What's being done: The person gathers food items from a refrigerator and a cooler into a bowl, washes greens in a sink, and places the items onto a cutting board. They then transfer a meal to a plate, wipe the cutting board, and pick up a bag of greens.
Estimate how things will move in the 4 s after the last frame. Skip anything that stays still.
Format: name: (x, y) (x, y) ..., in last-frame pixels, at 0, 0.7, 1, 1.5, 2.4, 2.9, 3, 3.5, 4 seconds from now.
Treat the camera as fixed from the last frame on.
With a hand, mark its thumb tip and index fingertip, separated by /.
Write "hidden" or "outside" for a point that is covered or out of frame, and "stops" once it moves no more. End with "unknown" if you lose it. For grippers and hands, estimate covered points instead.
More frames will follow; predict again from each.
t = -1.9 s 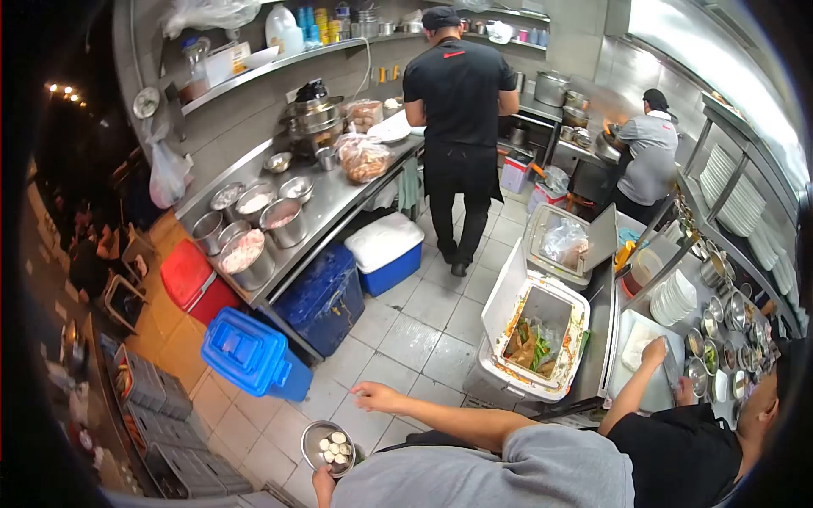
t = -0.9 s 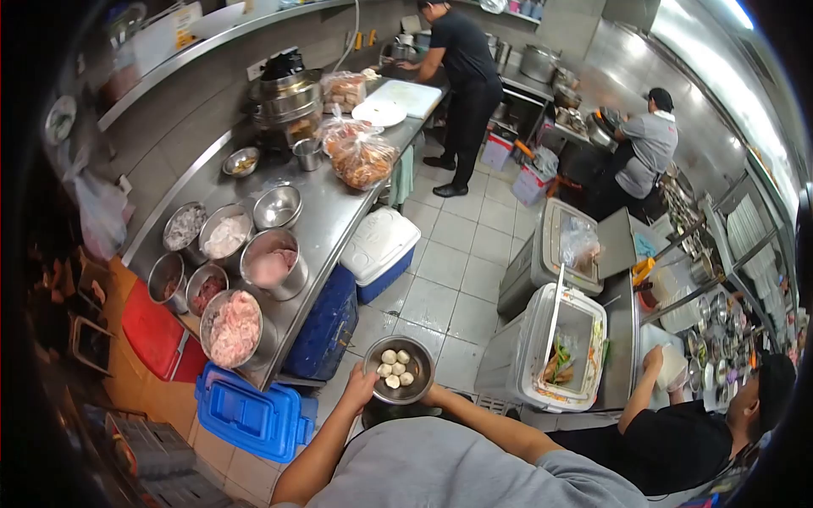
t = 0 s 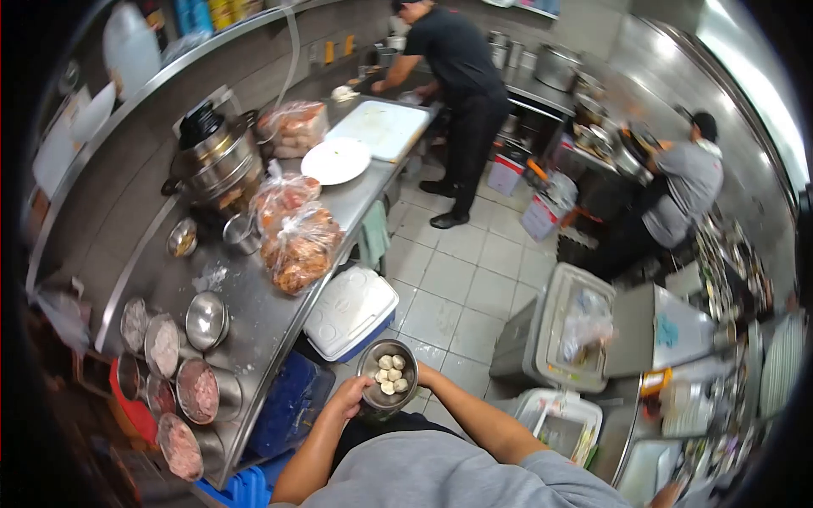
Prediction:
steel bowl with white food balls: (387, 373) (351, 349) (366, 377) (375, 392) (359, 404) (350, 394) (352, 395) (361, 405) (372, 405)
clear bag of greens: hidden (376, 369) (397, 374) (401, 384) (384, 401) (376, 394) (376, 393) (388, 406) (396, 402)
white cooler lid: (349, 311) (349, 311) (349, 311) (344, 311) (346, 312) (352, 312) (358, 316) (315, 312) (275, 359)
left hand: (371, 380)/(379, 382) (355, 365)/(360, 367) (375, 386)/(378, 388) (386, 400)/(389, 398) (366, 412)/(367, 414) (358, 402)/(358, 406) (359, 402)/(359, 405) (370, 413)/(370, 416) (379, 413)/(380, 418)
right hand: (390, 381)/(381, 364) (410, 280)/(407, 275) (367, 281)/(360, 273) (347, 281)/(337, 265) (341, 284)/(336, 277) (339, 292)/(338, 286) (346, 294)/(344, 289) (315, 283)/(311, 290) (289, 321)/(286, 321)

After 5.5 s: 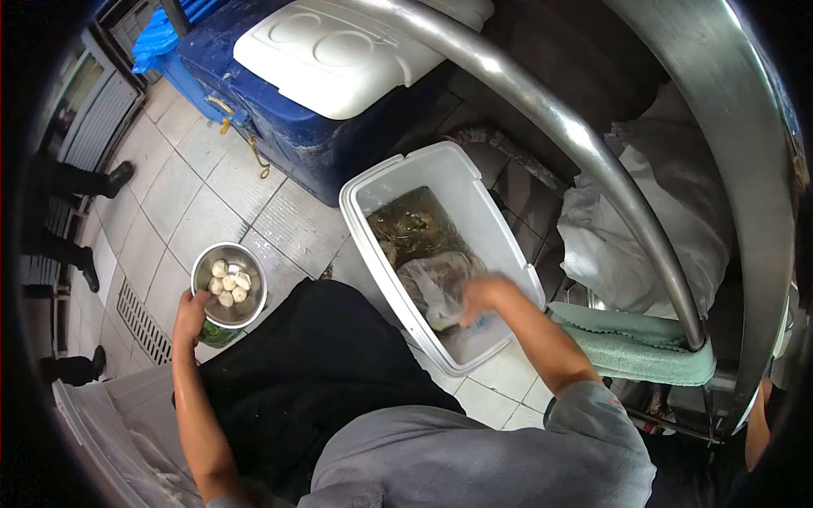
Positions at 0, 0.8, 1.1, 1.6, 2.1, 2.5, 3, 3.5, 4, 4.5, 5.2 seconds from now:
steel bowl with white food balls: (229, 284) (219, 306) (220, 304) (227, 286) (223, 287) (235, 266) (255, 263) (235, 257) (183, 294) stops
clear bag of greens: (217, 334) (212, 353) (212, 350) (218, 333) (220, 334) (225, 324) (223, 312) (223, 314) (197, 344) stops
clear plastic bag of seafood: (438, 287) (426, 270) stops
large raw prawn: hidden hidden hidden (410, 190) (421, 196) (351, 191) (275, 246) (249, 230) (189, 265) (194, 264) (198, 268)
left hand: (204, 292)/(204, 290) (195, 315)/(194, 314) (197, 312)/(195, 312) (203, 294)/(203, 294) (203, 294)/(204, 294) (210, 279)/(218, 281) (223, 271)/(230, 271) (208, 274)/(211, 271) (163, 309)/(166, 313) stops
right hand: (466, 318)/(473, 306) (374, 230)/(376, 219) (368, 230)/(368, 220) (418, 188)/(416, 178) (439, 195)/(435, 182) (377, 177)/(368, 165) (257, 236)/(268, 223) (335, 182)/(336, 178) (375, 247)/(378, 237) (371, 252)/(368, 240) (387, 214)/(387, 203)

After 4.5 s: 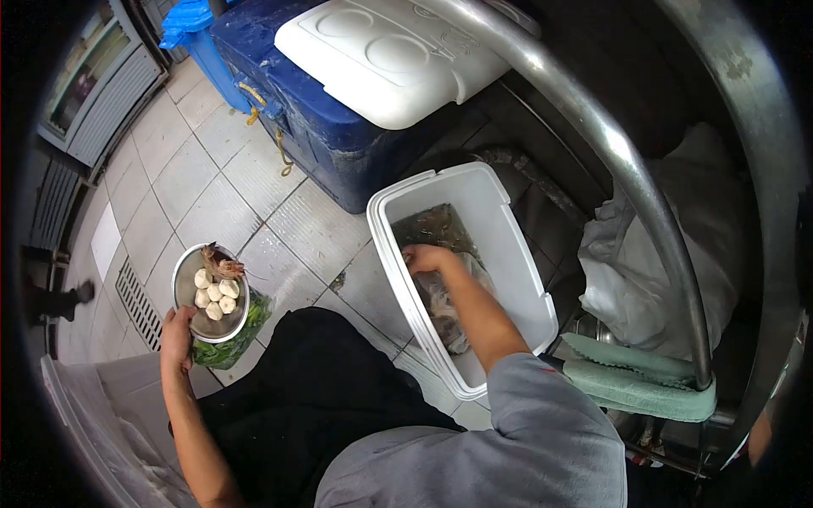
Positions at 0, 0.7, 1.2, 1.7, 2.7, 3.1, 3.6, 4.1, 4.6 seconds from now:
steel bowl with white food balls: (211, 293) (214, 298) (215, 297) (215, 311) (218, 304) (239, 297) (300, 266) (314, 277) (242, 282)
clear bag of greens: (226, 348) (225, 351) (226, 350) (218, 358) (218, 356) (230, 352) (261, 321) (273, 323) (235, 342)
large raw prawn: (222, 265) (228, 271) (227, 270) (226, 288) (230, 279) (255, 273) (326, 245) (346, 268) (265, 262)
large raw prawn: hidden hidden hidden hidden (422, 223) (440, 239) (441, 240) (327, 245) (252, 245)
left hand: (186, 309)/(188, 312) (190, 311)/(192, 315) (192, 311)/(194, 313) (193, 323)/(196, 323) (197, 317)/(200, 317) (211, 308)/(214, 310) (265, 273)/(270, 273) (278, 280)/(283, 282) (215, 292)/(216, 295)
right hand: (404, 270)/(400, 258) (423, 234)/(423, 223) (447, 216)/(448, 211) (430, 208)/(428, 212) (435, 220)/(426, 208) (450, 232)/(446, 226) (460, 225)/(454, 217) (347, 227)/(346, 212) (428, 239)/(436, 232)

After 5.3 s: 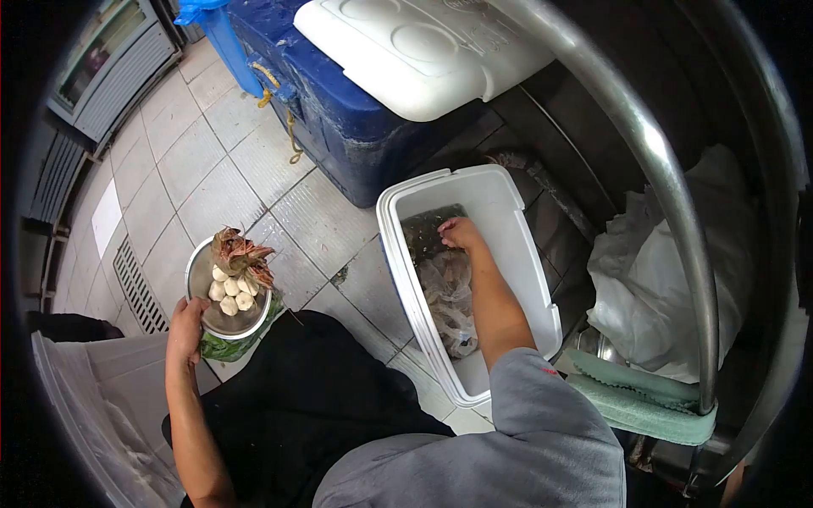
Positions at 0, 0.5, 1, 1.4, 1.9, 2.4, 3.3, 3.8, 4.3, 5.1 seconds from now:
steel bowl with white food balls: (229, 287) (232, 282) (238, 281) (237, 286) (247, 275) (241, 286) stops
large raw prawn: (252, 267) (257, 264) (263, 264) (264, 268) (274, 258) (269, 270) (266, 272) stops
large raw prawn: (236, 249) (243, 246) (248, 245) (246, 250) (259, 237) (254, 249) (251, 253) stops
large raw prawn: hidden hidden hidden (453, 228) (476, 294) (464, 274) hidden hidden hidden hidden
left hand: (201, 301)/(205, 302) (204, 295)/(206, 300) (209, 295)/(212, 300) (208, 300)/(211, 300) (217, 287)/(219, 286) (214, 297)/(216, 299) stops
right hand: (442, 237)/(441, 233) (467, 245)/(464, 240) (438, 245)/(450, 235) (470, 225)/(468, 222) (495, 312)/(495, 306) (461, 249)/(460, 242) (465, 287)/(454, 272) (456, 292)/(447, 287) (398, 247)/(404, 223) (440, 219)/(439, 219)

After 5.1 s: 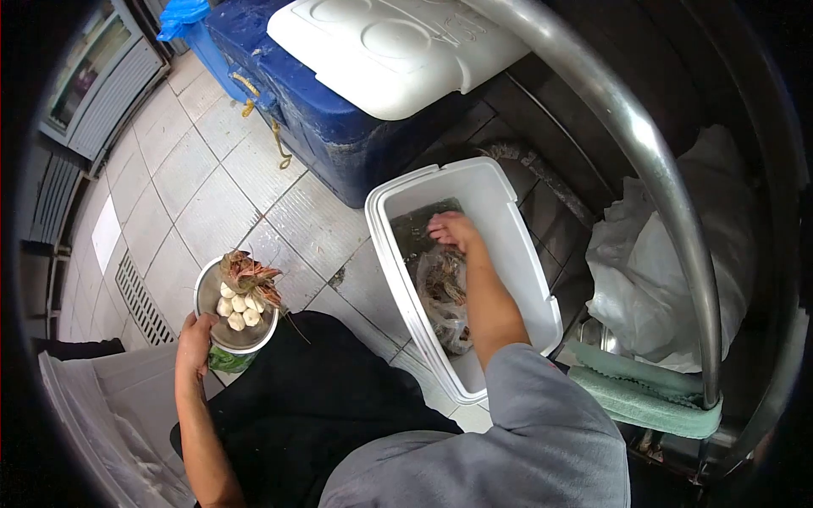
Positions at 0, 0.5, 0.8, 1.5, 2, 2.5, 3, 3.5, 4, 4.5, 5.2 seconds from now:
steel bowl with white food balls: (236, 304) (236, 313) (234, 322) (238, 307) (242, 300) (255, 288) (267, 282) (264, 284) (267, 273) (252, 270) (211, 227)
clear bag of greens: (230, 361) (222, 364) (224, 369) (226, 360) (227, 353) (234, 340) (233, 329) (229, 334) (236, 326) (229, 329) (225, 285)
white cooler lid: (396, 48) (396, 48) (396, 48) (396, 48) (396, 48) (396, 48) (396, 48) (396, 48) (396, 48) (396, 48) (439, 76)
large raw prawn: (260, 288) (261, 300) (258, 310) (263, 295) (271, 288) (287, 278) (306, 277) (302, 280) (306, 265) hidden hidden
large raw prawn: (245, 272) (243, 283) (240, 295) (246, 277) (255, 269) (270, 255) (290, 251) (285, 254) (284, 241) hidden hidden
large raw prawn: hidden hidden hidden (424, 215) (428, 213) (463, 254) (436, 285) (447, 278) (463, 266) (230, 271) hidden
left hand: (211, 316)/(213, 317) (209, 325)/(212, 326) (211, 333)/(212, 338) (210, 319)/(212, 319) (215, 313)/(218, 313) (226, 297)/(227, 293) (233, 285)/(239, 280) (230, 291)/(234, 286) (231, 280)/(234, 268) (222, 281)/(227, 274) (188, 248)/(194, 251)
right hand: (435, 218)/(434, 218) (440, 213)/(444, 222) (437, 207)/(437, 219) (445, 199)/(421, 207) (422, 217)/(422, 211) (469, 266)/(471, 256) (437, 306)/(437, 274) (434, 288)/(447, 269) (453, 286)/(448, 250) (255, 297)/(226, 262) (537, 110)/(525, 104)

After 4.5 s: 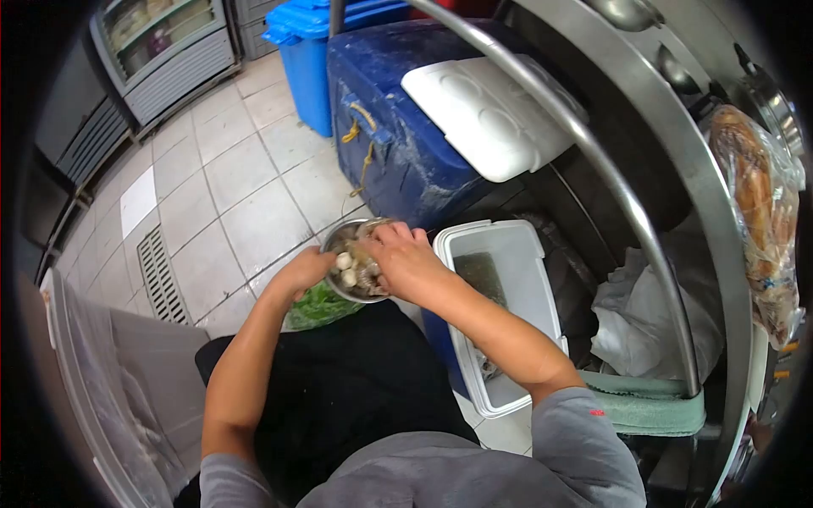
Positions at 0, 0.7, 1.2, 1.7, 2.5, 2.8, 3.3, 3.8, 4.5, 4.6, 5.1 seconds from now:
steel bowl with white food balls: (360, 259) (314, 219) (303, 206) (311, 211) hidden hidden (263, 208) (93, 190) hidden hidden hidden
clear bag of greens: (320, 305) (310, 272) (304, 267) (309, 272) hidden hidden (251, 281) (132, 393) hidden hidden hidden
white cooler lid: (493, 114) (520, 156) (524, 313) (522, 317) (523, 323) (521, 317) (511, 302) hidden hidden hidden hidden
left hand: (335, 260)/(327, 260) (289, 229)/(289, 234) (278, 220)/(283, 224) (288, 218)/(297, 225) unknown
right hand: (386, 270)/(372, 238) (574, 186)/(566, 182) (575, 316)/(575, 302) (569, 307)/(572, 305) (565, 306)/(577, 298) (537, 292)/(557, 280) (470, 342)/(506, 301) (229, 127)/(233, 133) (166, 40)/(171, 40) (137, 38)/(142, 39) unknown

